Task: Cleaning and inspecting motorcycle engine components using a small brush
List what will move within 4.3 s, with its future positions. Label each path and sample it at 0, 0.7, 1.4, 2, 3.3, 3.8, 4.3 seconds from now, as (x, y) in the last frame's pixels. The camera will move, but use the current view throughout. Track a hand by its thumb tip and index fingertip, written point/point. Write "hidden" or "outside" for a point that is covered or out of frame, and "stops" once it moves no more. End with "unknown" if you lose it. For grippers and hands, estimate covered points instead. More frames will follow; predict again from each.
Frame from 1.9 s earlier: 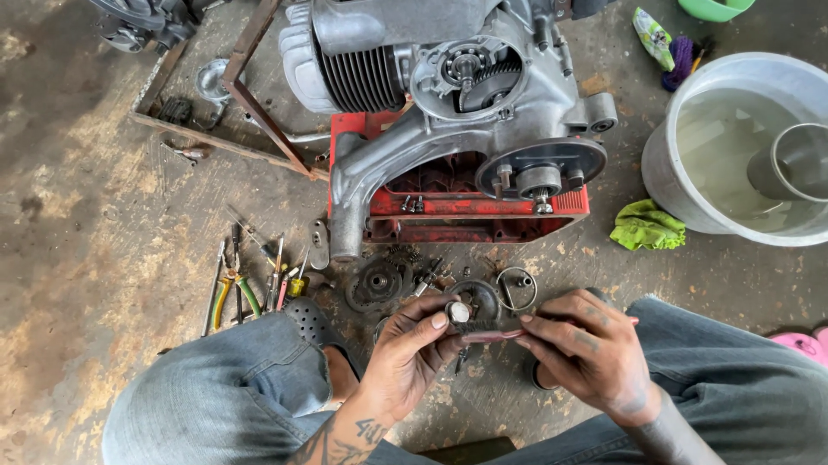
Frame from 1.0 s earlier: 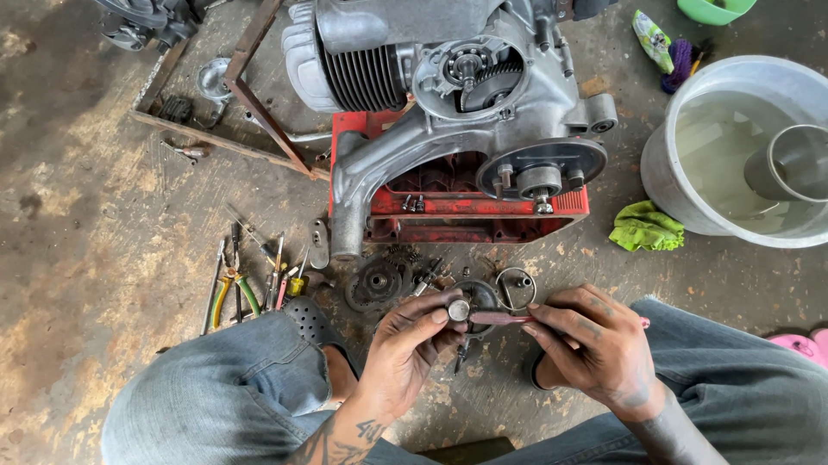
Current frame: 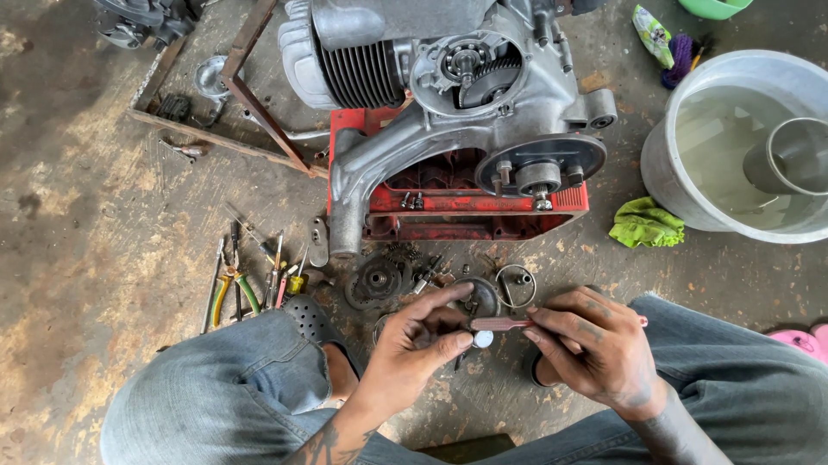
small cylindrical metal engine part: (480, 336) (473, 324) (477, 332) (469, 325) (467, 315) (477, 332) (477, 332)
left hand: (468, 343)/(469, 290) (464, 339)/(455, 276) (473, 350)/(463, 280) (462, 336)/(455, 278) (456, 328)/(446, 270) (470, 340)/(462, 279) (473, 345)/(462, 277)

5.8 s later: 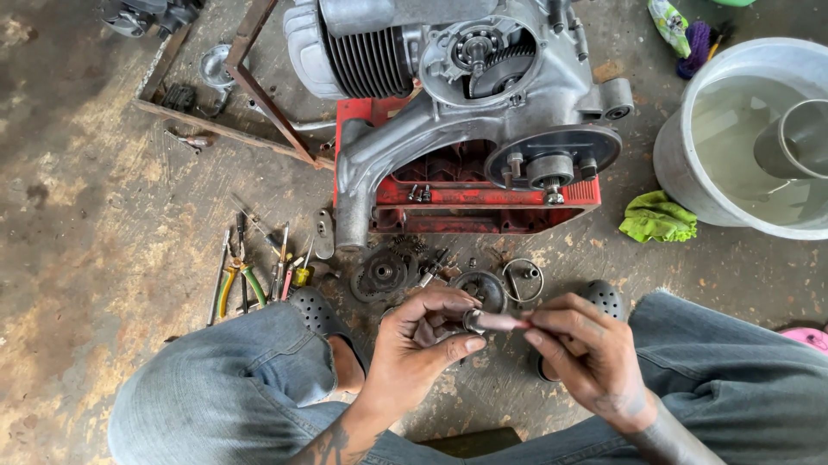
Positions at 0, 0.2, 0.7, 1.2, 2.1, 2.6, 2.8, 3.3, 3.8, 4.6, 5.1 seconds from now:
pink toothbrush with dark bristles: (543, 327) (544, 327) (552, 316) (552, 325) (552, 323) (559, 322) (562, 321) (571, 342) (566, 329) (579, 320) (545, 343)
left hand: (478, 346)/(468, 309) (477, 347)/(460, 313) (481, 350)/(472, 315) (477, 347)/(478, 312) (486, 350)/(481, 310) (481, 348)/(476, 294) (483, 348)/(475, 310) (481, 356)/(484, 319) (482, 356)/(484, 318) (473, 353)/(478, 316) (476, 347)/(471, 311)
right hand: (528, 340)/(528, 325) (530, 340)/(531, 324) (536, 330)/(539, 313) (539, 335)/(539, 317) (544, 334)/(544, 316) (545, 335)/(545, 313) (545, 331)/(544, 307) (550, 355)/(543, 321) (554, 343)/(546, 318) (574, 337)/(576, 313) (541, 356)/(537, 336)

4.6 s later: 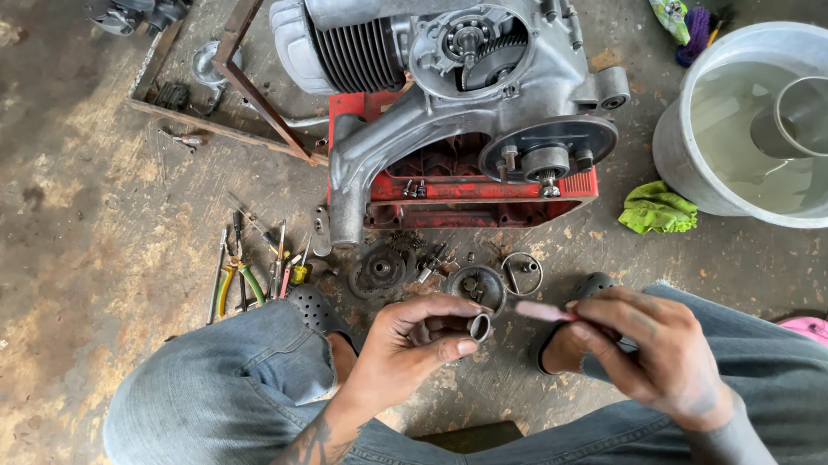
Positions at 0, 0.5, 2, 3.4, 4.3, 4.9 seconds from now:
small cylindrical metal engine part: (476, 327) (464, 321) (462, 311) (469, 328) (467, 322) (467, 332)
pink toothbrush with dark bristles: (580, 318) (544, 341) (559, 324) (564, 333) stops
left hand: (472, 351)/(477, 314) (475, 345)/(470, 309) (460, 333)/(458, 300) (460, 331)/(474, 312) (456, 322)/(473, 305) (464, 326)/(475, 320)
right hand: (574, 335)/(576, 310) (540, 354)/(536, 334) (556, 339)/(550, 321) (550, 353)/(543, 323) (562, 349)/(555, 332) (552, 354)/(532, 319)

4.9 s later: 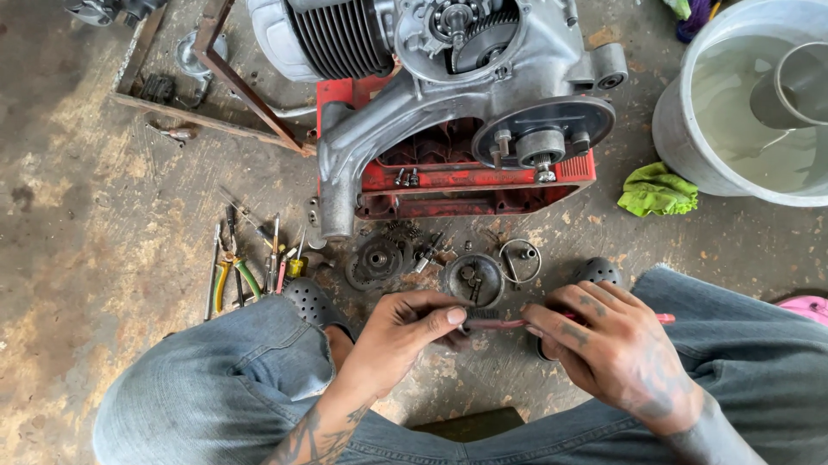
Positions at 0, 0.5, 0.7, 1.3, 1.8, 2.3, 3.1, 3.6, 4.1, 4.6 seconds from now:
small cylindrical metal engine part: (461, 324) (447, 303) (452, 312) (458, 320) (465, 317) (456, 316) (462, 333) (466, 327) (464, 313) (466, 306)
pink toothbrush with dark bristles: (556, 320) (574, 307) (558, 320) (538, 324) (546, 347) (546, 327) (533, 335) (536, 326) (536, 324) (584, 293)
left hand: (457, 318)/(469, 312) (429, 299)/(453, 283) (435, 298)/(457, 302) (455, 316)/(464, 307) (462, 338)/(465, 307) (438, 300)/(464, 303) (462, 311)/(469, 331) (456, 312)/(469, 316) (471, 333)/(470, 303) (447, 318)/(463, 287)
right hand: (546, 344)/(526, 309) (571, 314)/(560, 315) (553, 333)/(546, 316) (532, 335)/(529, 316) (555, 344)/(545, 361) (552, 317)/(543, 354) (529, 347)/(526, 323) (531, 340)/(532, 316) (544, 337)/(548, 343) (601, 294)/(586, 313)

